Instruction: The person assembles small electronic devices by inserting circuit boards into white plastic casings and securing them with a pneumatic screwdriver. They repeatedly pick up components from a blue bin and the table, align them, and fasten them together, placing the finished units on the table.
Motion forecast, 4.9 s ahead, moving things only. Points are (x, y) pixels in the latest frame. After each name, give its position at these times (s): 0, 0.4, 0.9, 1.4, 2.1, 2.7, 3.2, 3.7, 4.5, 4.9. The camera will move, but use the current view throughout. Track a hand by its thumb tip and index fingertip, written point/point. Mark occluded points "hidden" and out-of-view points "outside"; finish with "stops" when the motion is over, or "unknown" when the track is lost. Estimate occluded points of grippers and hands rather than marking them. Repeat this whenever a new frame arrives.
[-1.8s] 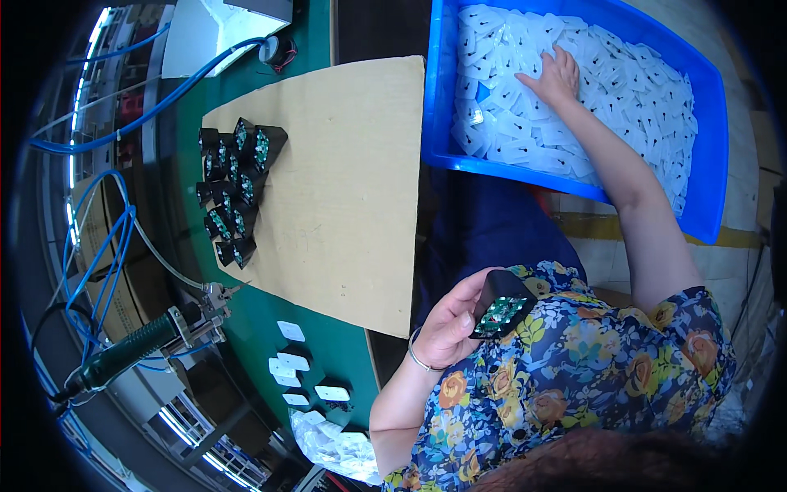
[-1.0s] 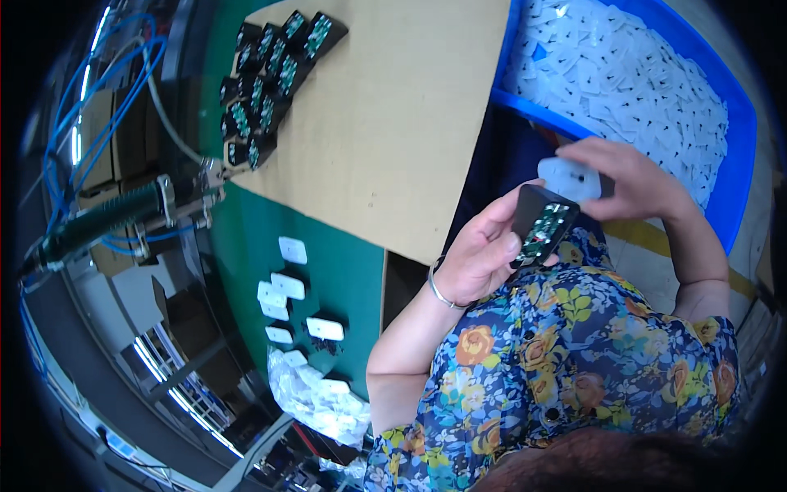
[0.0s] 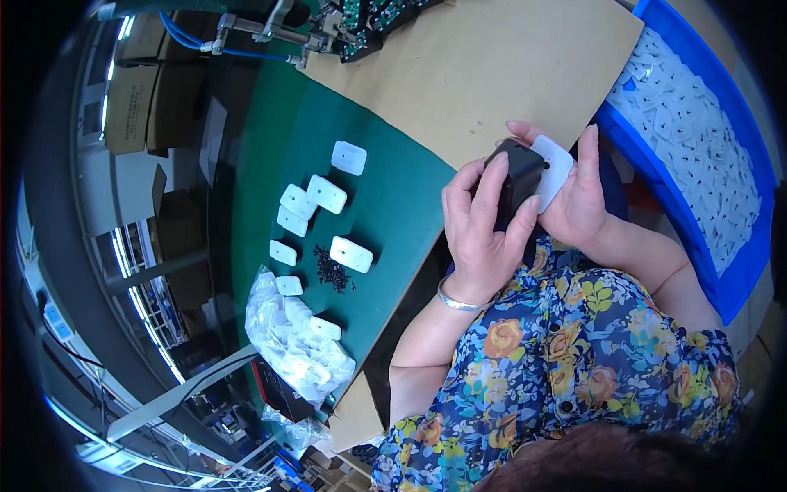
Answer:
black housing with circuit board: (516, 180) (534, 182) (480, 192) hidden hidden hidden hidden hidden hidden hidden
white plastic cover: (552, 170) (529, 180) (498, 192) (470, 195) (489, 182) (480, 179) (447, 205) (463, 174) stops
green pneumatic screwdriver: (228, 10) (228, 10) (228, 10) (259, 21) (365, 76) (369, 98) (384, 57) (420, 72) (419, 112) (435, 58)
left hand: (532, 202)/(501, 158) (545, 208)/(522, 159) (497, 215)/(452, 160) (469, 205)/(449, 159) (484, 188)/(472, 148) (474, 184)/(465, 149) (442, 203)/(432, 176) (447, 174)/(451, 149) (449, 173)/(450, 150) (449, 181)/(450, 152)
right hand: (594, 125)/(512, 125) (582, 130)/(502, 134) (547, 152)/(489, 115) outside outside outside outside outside outside outside

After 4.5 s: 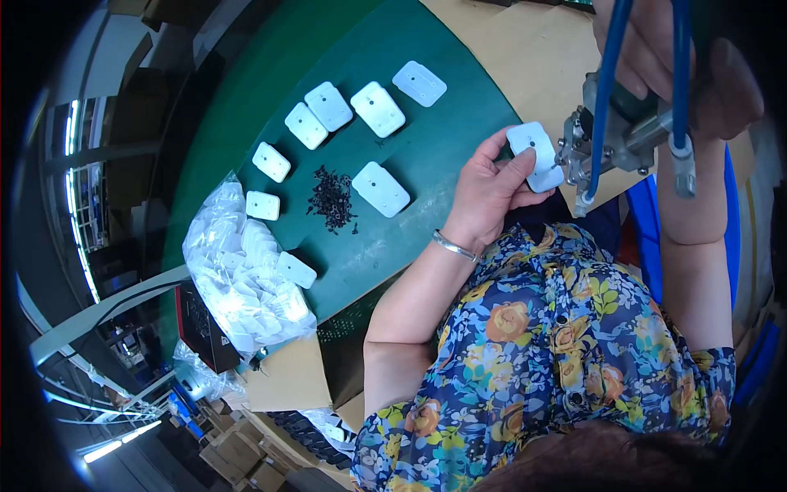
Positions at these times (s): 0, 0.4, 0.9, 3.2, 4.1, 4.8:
white plastic cover: (535, 156) (530, 154) (538, 153) (450, 197) (273, 118) (291, 116)
green pneumatic screwdriver: (630, 105) (667, 89) (649, 98) outside hidden hidden
black housing with circuit board: hidden hidden hidden hidden (715, 41) (640, 20)
left hand: (524, 149)/(521, 129) (518, 155)/(518, 130) (526, 153)/(527, 133) (440, 191)/(424, 152) (273, 113)/(269, 110) (321, 141)/(308, 108)

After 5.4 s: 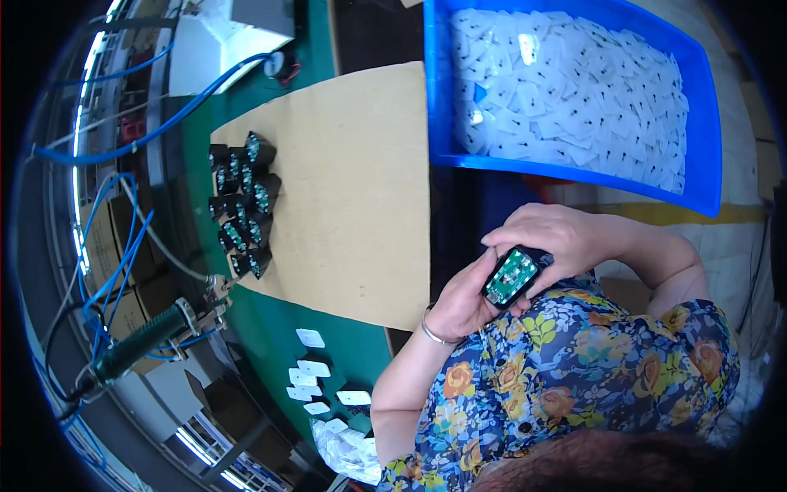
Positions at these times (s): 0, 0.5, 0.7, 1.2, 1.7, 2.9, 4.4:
black housing with circuit board: (514, 276) (477, 281) (480, 277) (477, 280) (479, 278) (406, 320) (336, 350)
white plastic cover: hidden hidden hidden hidden (533, 140) (443, 236) hidden
left hand: (472, 252)/(512, 252) (457, 274)/(482, 255) (459, 269)/(483, 253) (459, 273)/(484, 257) (462, 273)/(486, 256) (410, 299)/(435, 252) (409, 308)/(364, 304)
right hand: (524, 297)/(482, 244) (546, 163)/(544, 154) (541, 161)/(542, 157) (541, 159)/(542, 154) (530, 145)/(532, 141) (471, 188)/(422, 205) (389, 245)/(358, 285)

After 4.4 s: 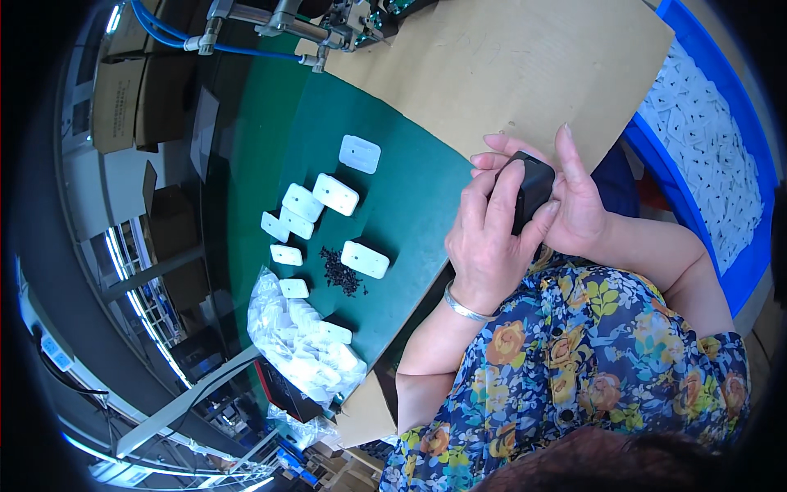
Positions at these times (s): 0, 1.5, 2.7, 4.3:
green pneumatic screwdriver: (252, 15) hidden (484, 55) (484, 98)
black housing with circuit board: (526, 188) (478, 188) hidden hidden
white plastic cover: hidden (473, 222) (489, 215) (456, 209)
left hand: (546, 205)/(515, 163) (498, 218)/(475, 174) (503, 198)/(496, 171) (466, 188)/(470, 165)
right hand: (566, 126)/(490, 141) (510, 218)/(485, 168) unknown

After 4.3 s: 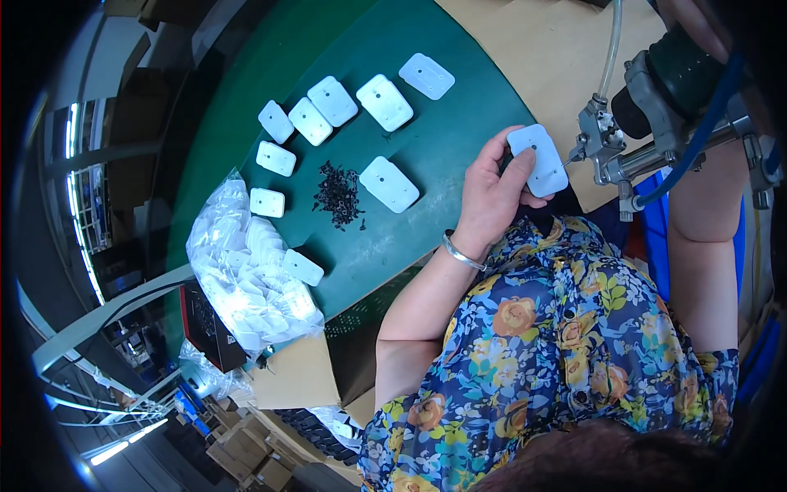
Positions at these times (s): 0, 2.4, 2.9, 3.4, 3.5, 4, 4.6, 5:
white plastic cover: (537, 160) (493, 210) (311, 227) (306, 250) stops
left hand: (527, 151)/(531, 135) (500, 192)/(491, 165) (310, 223)/(291, 214) (400, 200)/(361, 171) (404, 198)/(368, 168) (563, 235)/(577, 213) (573, 243)/(583, 221) (571, 242)/(584, 222)

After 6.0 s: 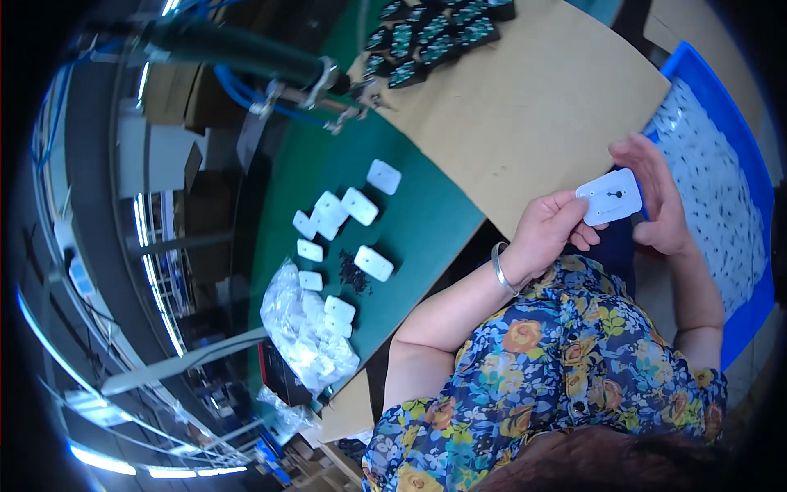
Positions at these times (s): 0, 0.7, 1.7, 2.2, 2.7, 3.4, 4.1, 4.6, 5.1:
green pneumatic screwdriver: (252, 55) (252, 55) (252, 55) (252, 55) (252, 55) (252, 55) (252, 55) (252, 55) (505, 56)
white plastic cover: (609, 197) (601, 162) (571, 208) (580, 202) (578, 188) (557, 202) (532, 217) (512, 221) (532, 218)
black housing with circuit board: (407, 74) (432, 60) (520, 217) (499, 207) (561, 200) (552, 206) (519, 194) hidden hidden
left hand: (583, 197)/(597, 209) (440, 79)/(422, 48) (494, 204)/(517, 189) (517, 222)/(493, 178) (574, 216)/(551, 170) (559, 231)/(533, 163) (536, 224)/(519, 179) (514, 221)/(505, 186) (530, 215)/(522, 194)
right hand: (635, 213)/(628, 144) (626, 109)/(599, 114) (579, 151)/(552, 169) (613, 145)/(559, 158) (605, 152)/(538, 151) (599, 164)/(540, 150) (544, 226)/(531, 178) outside outside/(280, 13)

